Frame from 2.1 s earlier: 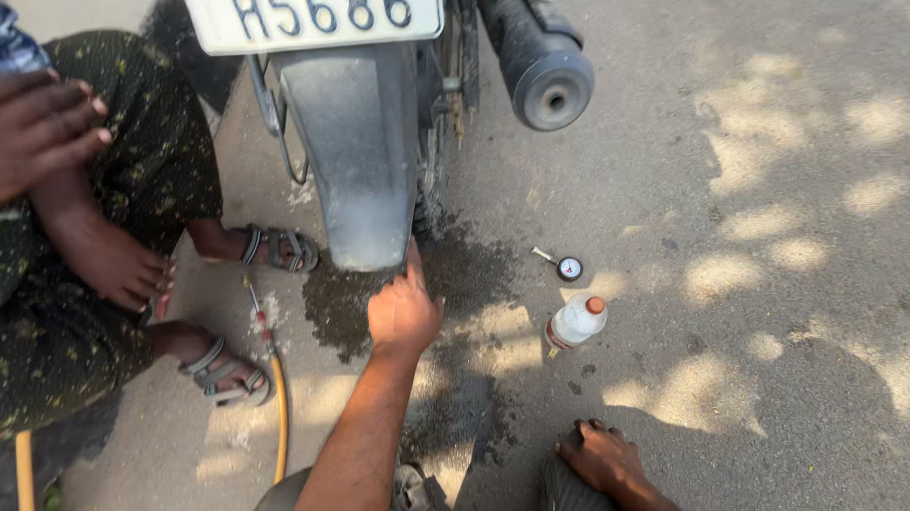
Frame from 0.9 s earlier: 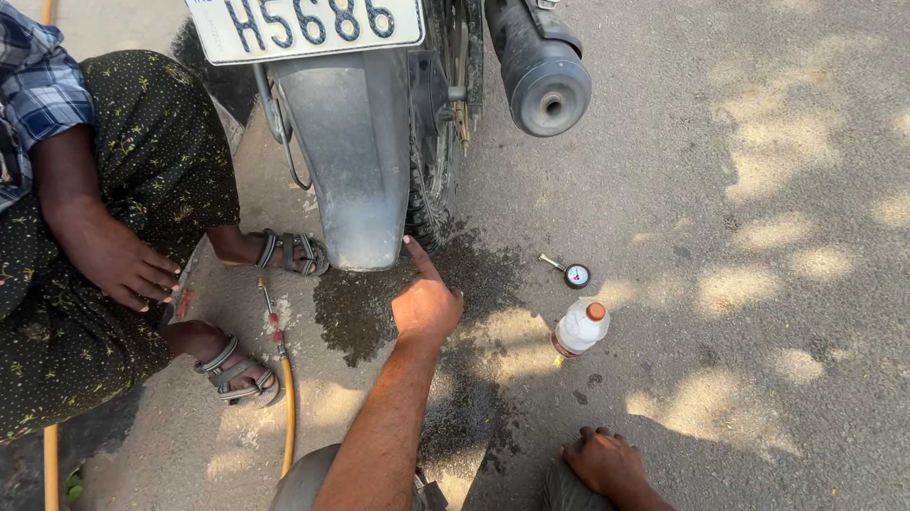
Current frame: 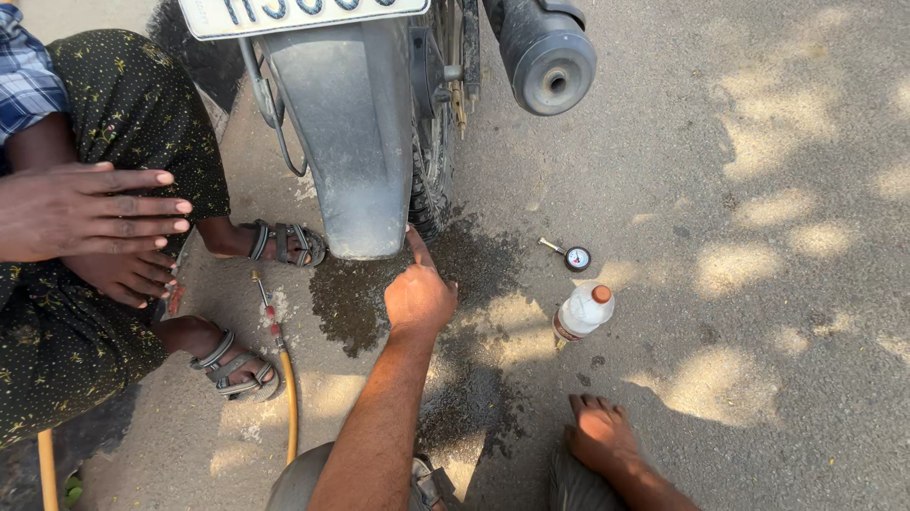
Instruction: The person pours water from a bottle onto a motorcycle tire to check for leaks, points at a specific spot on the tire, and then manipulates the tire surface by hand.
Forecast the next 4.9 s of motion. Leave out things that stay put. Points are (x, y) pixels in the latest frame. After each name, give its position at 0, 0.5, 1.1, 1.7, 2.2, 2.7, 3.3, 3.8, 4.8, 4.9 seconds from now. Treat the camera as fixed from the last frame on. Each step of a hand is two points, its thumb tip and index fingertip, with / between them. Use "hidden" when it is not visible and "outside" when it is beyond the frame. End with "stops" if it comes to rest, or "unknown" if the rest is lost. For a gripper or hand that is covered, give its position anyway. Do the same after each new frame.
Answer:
left hand: (452, 286)/(402, 229) (447, 299)/(408, 238) (452, 295)/(393, 239) (453, 308)/(399, 256) (464, 313)/(405, 255) (457, 308)/(406, 256) (456, 293)/(396, 243) (458, 293)/(409, 236) (462, 284)/(413, 241) (464, 283)/(413, 243)
right hand: (564, 426)/(572, 396) (461, 337)/(452, 290) (535, 414)/(531, 368) (461, 412)/(462, 378) (490, 406)/(496, 388) (451, 371)/(448, 352) (582, 416)/(588, 407) (570, 447)/(572, 431) (562, 440)/(559, 416) (533, 415)/(532, 382)

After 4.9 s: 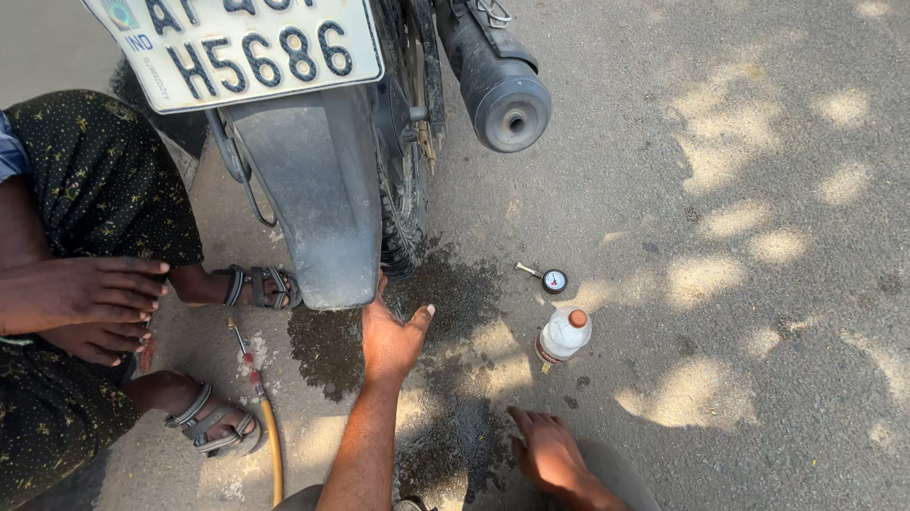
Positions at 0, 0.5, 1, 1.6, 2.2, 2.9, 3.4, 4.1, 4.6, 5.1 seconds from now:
right hand: (513, 437)/(509, 403) (530, 313)/(535, 290) (551, 306)/(560, 299) (553, 314)/(560, 307) (553, 312)/(558, 305) (553, 310)/(559, 304) (550, 313)/(554, 306) (534, 318)/(539, 310) (541, 312)/(545, 306) (541, 317)/(545, 311)

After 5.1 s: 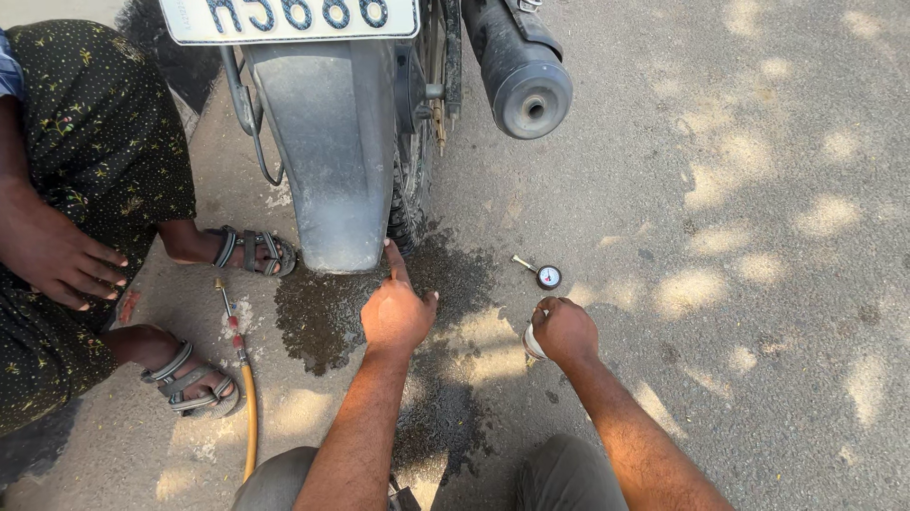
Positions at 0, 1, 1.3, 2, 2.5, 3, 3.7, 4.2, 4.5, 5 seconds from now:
left hand: (431, 297)/(380, 241) (430, 297)/(380, 245) (430, 299)/(380, 244) (429, 303)/(378, 243) (431, 301)/(379, 241) (435, 304)/(384, 243) (393, 252)/(351, 242) (377, 245)/(352, 238) (371, 245)/(347, 242) (366, 234)/(357, 249)
right hand: (538, 314)/(542, 309) (538, 314)/(543, 309) (537, 317)/(543, 311) (537, 314)/(541, 308) (537, 315)/(542, 311) (535, 314)/(542, 309) (532, 321)/(537, 316) (492, 311)/(507, 295) (406, 313)/(402, 258) (394, 295)/(386, 240)

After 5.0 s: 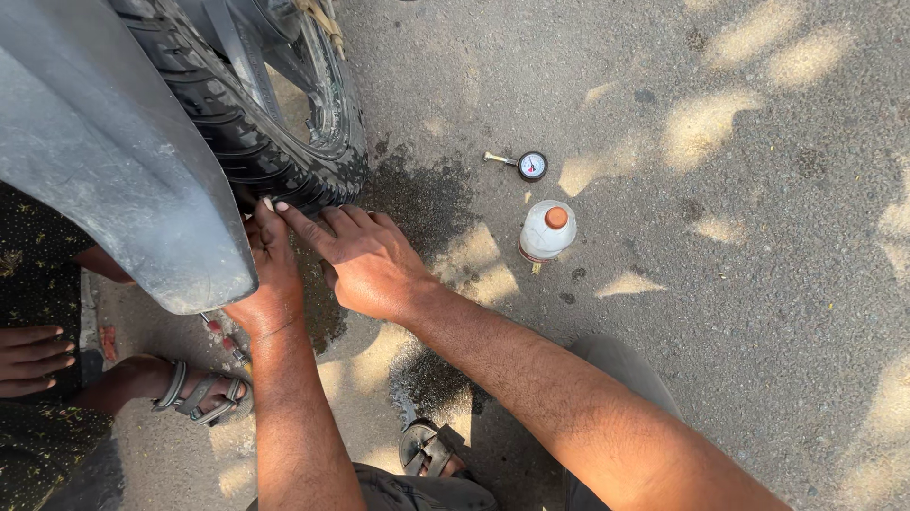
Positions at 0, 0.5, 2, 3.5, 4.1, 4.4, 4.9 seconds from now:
left hand: (262, 203)/(263, 224) (262, 203)/(250, 211) (274, 208)/(265, 215) (269, 214)/(263, 205) (276, 215)/(266, 200) (280, 215)/(272, 206) (296, 210)/(265, 196)
right hand: (331, 262)/(285, 204) (326, 258)/(278, 201) (333, 271)/(294, 207) (330, 259)/(297, 207) (322, 272)/(297, 201) (330, 250)/(315, 220) (438, 320)/(434, 300)

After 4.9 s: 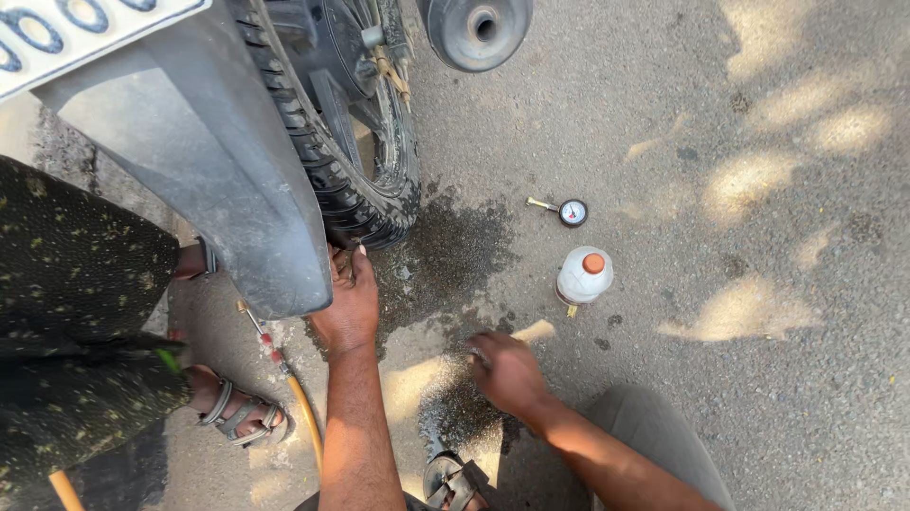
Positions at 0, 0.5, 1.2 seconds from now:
clear plastic bottle with orange cap and red label: (583, 277) (584, 280) (504, 411)
right hand: (473, 360)/(470, 341) (565, 293)/(593, 267) (468, 362)/(458, 367)

